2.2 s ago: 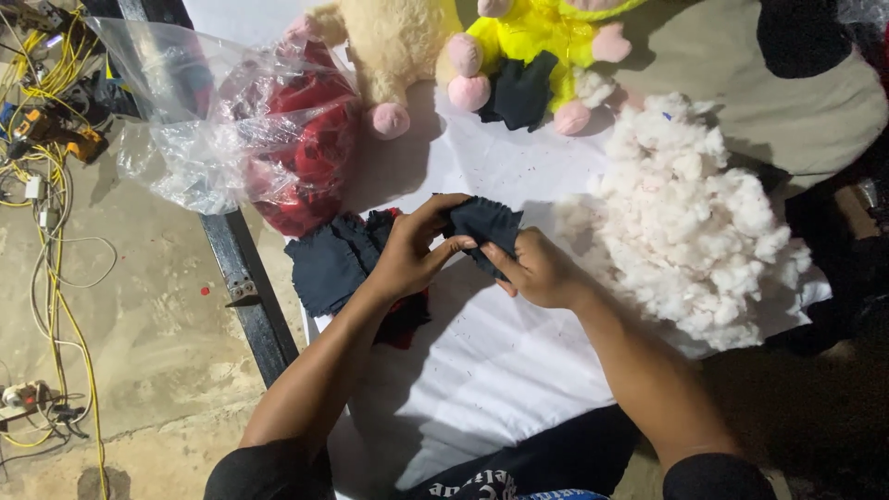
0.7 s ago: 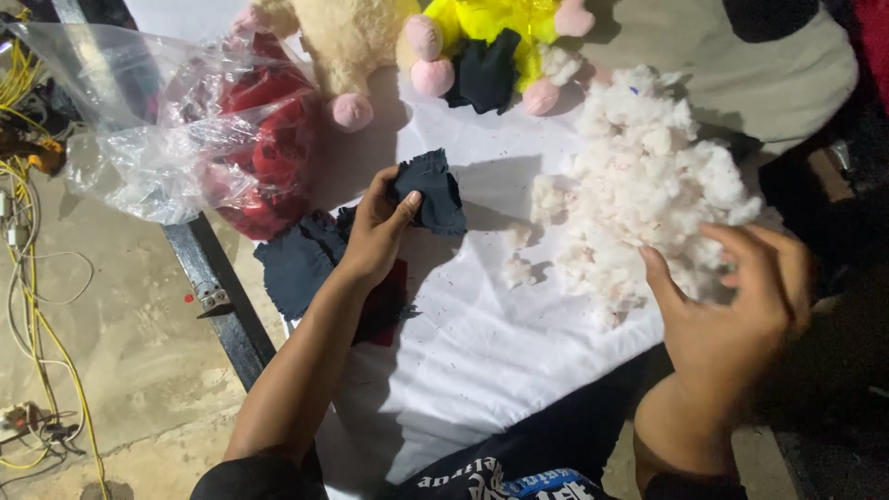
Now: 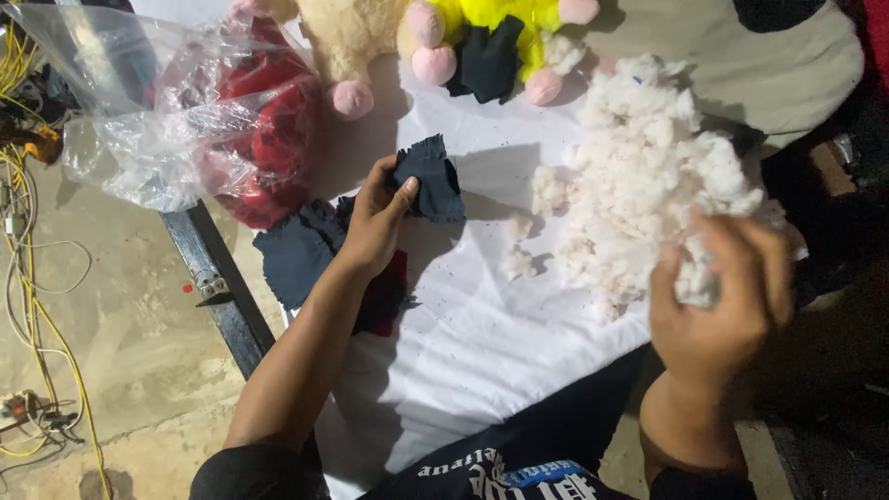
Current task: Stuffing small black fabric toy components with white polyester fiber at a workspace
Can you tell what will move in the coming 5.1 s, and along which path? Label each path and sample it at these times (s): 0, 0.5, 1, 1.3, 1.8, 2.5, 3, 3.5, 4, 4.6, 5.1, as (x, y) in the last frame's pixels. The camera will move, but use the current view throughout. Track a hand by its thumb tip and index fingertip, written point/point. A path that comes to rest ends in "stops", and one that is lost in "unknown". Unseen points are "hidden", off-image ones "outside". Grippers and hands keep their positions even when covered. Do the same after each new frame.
small black fabric toy piece: (431, 179) (430, 182) (431, 182) (426, 177) (436, 188) (431, 219) (436, 229) (436, 230) (440, 242) stops
small white fiber tuft: (521, 262) (501, 251) (480, 240) (468, 233) (465, 191) (455, 217) (453, 226) (441, 220) (448, 227) (451, 210) hidden
left hand: (412, 181)/(414, 164) (416, 183)/(417, 163) (417, 179)/(417, 162) (408, 179)/(409, 158) (423, 190)/(419, 163) (439, 208)/(436, 185) (443, 203)/(445, 205) (436, 197)/(446, 193) (443, 202)/(449, 196) (440, 206)/(446, 196) (436, 205)/(442, 196)
right hand: (679, 239)/(697, 217) (514, 240)/(514, 209) (483, 248)/(477, 241) (452, 228)/(464, 225) (476, 194)/(486, 184) (466, 216)/(453, 210) (457, 222)/(454, 228) (445, 216)/(450, 212) (449, 231)/(450, 231) (454, 229)/(457, 234) (434, 236)/(446, 220)

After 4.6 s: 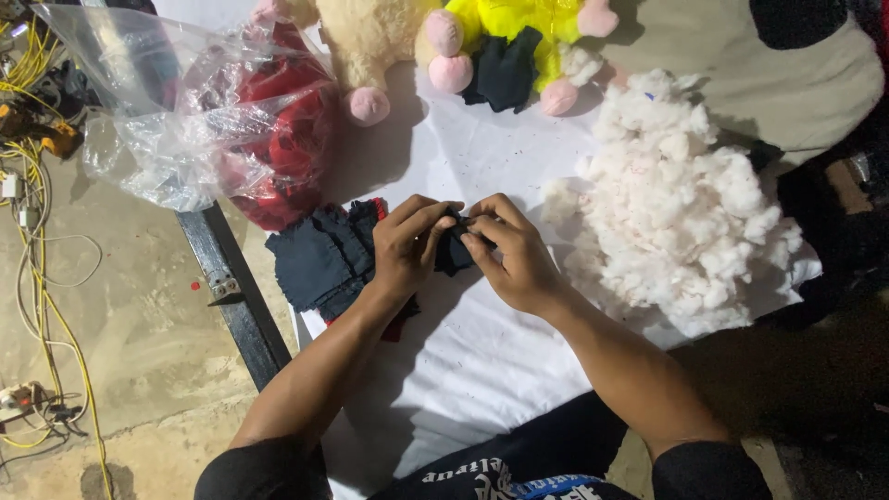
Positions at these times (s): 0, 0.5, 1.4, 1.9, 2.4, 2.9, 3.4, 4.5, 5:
small black fabric toy piece: (454, 246) (454, 244) (458, 248) (456, 242) (457, 247) (462, 254) (454, 243) (455, 229) (472, 218)
left hand: (455, 214)/(461, 205) (451, 213)/(457, 204) (459, 222)/(463, 215) (445, 207)/(458, 205) (462, 223)/(466, 218) (470, 231)/(468, 229) (448, 220)/(451, 217) (444, 221)/(436, 167) (458, 221)/(458, 191)
right hand: (467, 237)/(470, 242) (447, 243)/(459, 228) (456, 255)/(459, 256) (452, 260)/(459, 241) (459, 264)/(483, 282) (459, 262)/(481, 280) (452, 258)/(478, 266) (469, 241)/(468, 241) (486, 238)/(500, 254)

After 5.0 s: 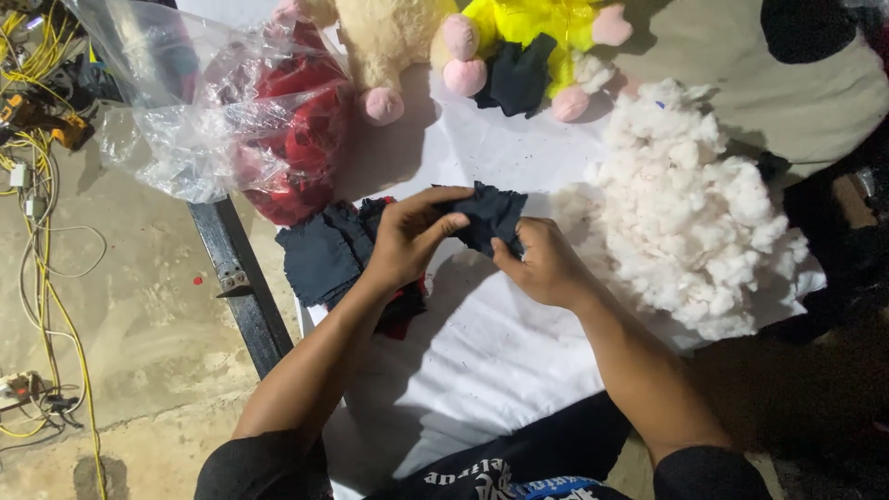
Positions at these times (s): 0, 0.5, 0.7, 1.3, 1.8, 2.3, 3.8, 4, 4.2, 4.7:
small black fabric toy piece: (485, 218) (483, 217) (482, 218) (445, 182) (460, 199) (470, 202) (467, 247) (469, 249) (466, 238) (469, 240)
small white fiber tuft: hidden hidden hidden (463, 244) (506, 214) (506, 211) hidden hidden hidden hidden
left hand: (471, 220)/(472, 190) (474, 232)/(482, 186) (478, 236)/(488, 190) (435, 210)/(424, 151) (449, 225)/(444, 154) (464, 230)/(462, 173) (458, 221)/(463, 226) (461, 225)/(466, 228) (441, 208)/(455, 210) (459, 219)/(465, 210)
right hand: (497, 238)/(510, 255) (493, 240)/(519, 263) (496, 245)/(521, 266) (470, 274)/(460, 250) (515, 211)/(531, 199) (487, 223)/(495, 204) (482, 262)/(476, 268) (483, 267)/(484, 274) (468, 252)/(477, 249) (479, 251)/(502, 274)

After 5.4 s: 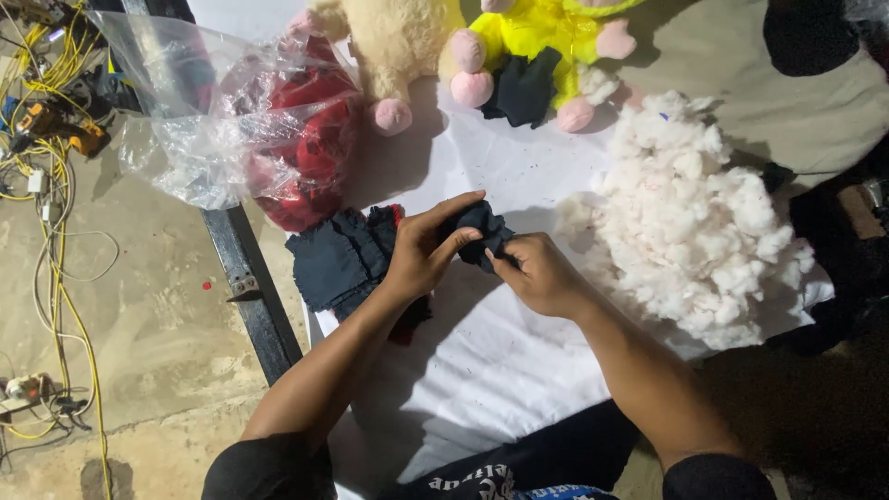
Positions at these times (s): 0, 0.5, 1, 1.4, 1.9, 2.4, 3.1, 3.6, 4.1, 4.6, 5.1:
small black fabric toy piece: (481, 235) (483, 232) (444, 188) (449, 193) (400, 171) (347, 167) (384, 176) (406, 191) (416, 204) (408, 195) (419, 196)
white fiber clump: (574, 215) (574, 215) (574, 215) (554, 187) (490, 131) (490, 131) (490, 131) (490, 131) (490, 131) (490, 131) (492, 141)
left hand: (479, 233)/(479, 193) (476, 229)/(479, 192) (414, 181)/(413, 154) (423, 183)/(423, 158) (367, 175)/(364, 153) (314, 179)/(308, 154) (352, 171)/(361, 152) (377, 179)/(391, 165) (384, 192)/(393, 165) (383, 189)/(398, 167) (396, 187)/(408, 167)
right hand: (494, 253)/(512, 280) (490, 251)/(512, 276) (506, 270)/(518, 270) (510, 255)/(519, 265) (505, 256)/(503, 239) (458, 267)/(462, 191) (449, 303)/(448, 309) (466, 418)/(395, 388) (451, 439)/(409, 450) (459, 287)/(451, 250) (487, 161)/(482, 154)

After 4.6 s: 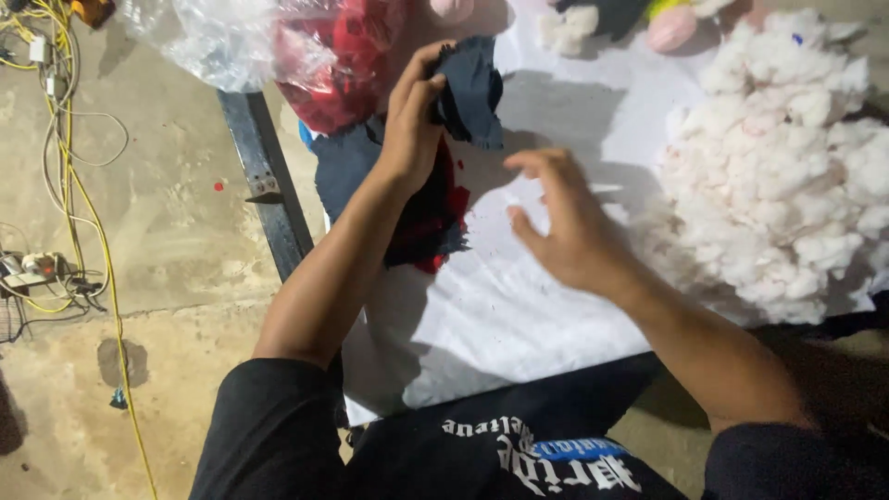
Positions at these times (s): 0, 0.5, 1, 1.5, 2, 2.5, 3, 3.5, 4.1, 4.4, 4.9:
small black fabric toy piece: (469, 92) (481, 96) (495, 108) (512, 104) (515, 104) (524, 100) (520, 101) (526, 105) (525, 109) (529, 104) (537, 117)
white fiber clump: (568, 29) (571, 42) (575, 115) (584, 107) (594, 133) (594, 133) hidden hidden hidden hidden hidden
left hand: (442, 79)/(461, 54) (455, 80)/(474, 55) (468, 110)/(487, 66) (498, 123)/(508, 62) (502, 120)/(506, 65) (512, 120)/(510, 70) (511, 118)/(507, 75) (513, 124)/(507, 79) (517, 124)/(513, 82) (514, 114)/(512, 73) (519, 115)/(524, 62)
right hand: (512, 212)/(509, 167) (565, 65)/(562, 53) (551, 136)/(596, 121) (574, 111)/(580, 98) (571, 106)/(576, 89) (526, 127)/(549, 116) (537, 120)/(551, 108) (535, 126)/(559, 102) (539, 129)/(553, 151) (539, 129)/(549, 126) (539, 145)/(558, 175)

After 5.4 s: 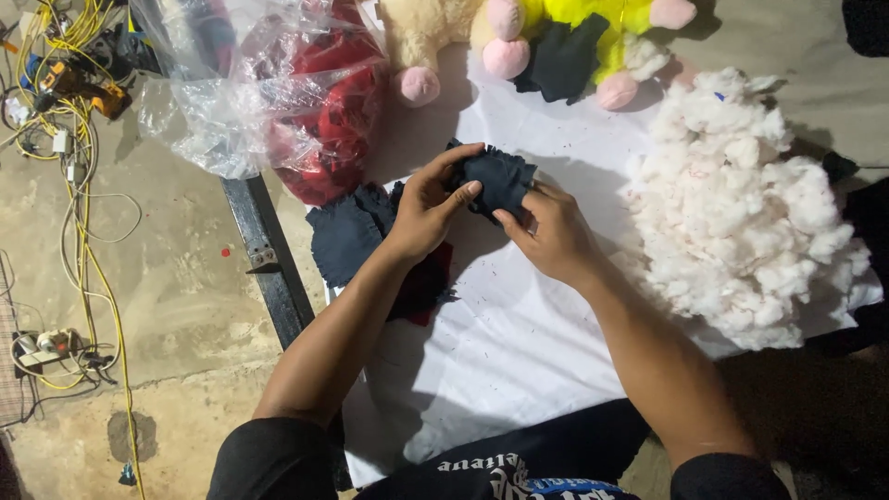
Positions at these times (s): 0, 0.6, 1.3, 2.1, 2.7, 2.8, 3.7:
small black fabric toy piece: (496, 182) (494, 179) (495, 186) (474, 174) (473, 171) (473, 171) (483, 177)
white fiber clump: hidden hidden hidden (517, 186) (514, 189) (516, 189) (538, 183)
left hand: (476, 181)/(478, 138) (476, 184)/(472, 143) (479, 184)/(481, 143) (460, 179)/(461, 143) (451, 174)/(458, 140) (453, 174)/(460, 140) (465, 188)/(467, 152)
right hand: (500, 207)/(518, 221) (506, 203)/(520, 210) (506, 212)/(526, 238) (510, 215)/(525, 188) (509, 197)/(513, 196) (517, 206)/(515, 205) (533, 188)/(551, 163)

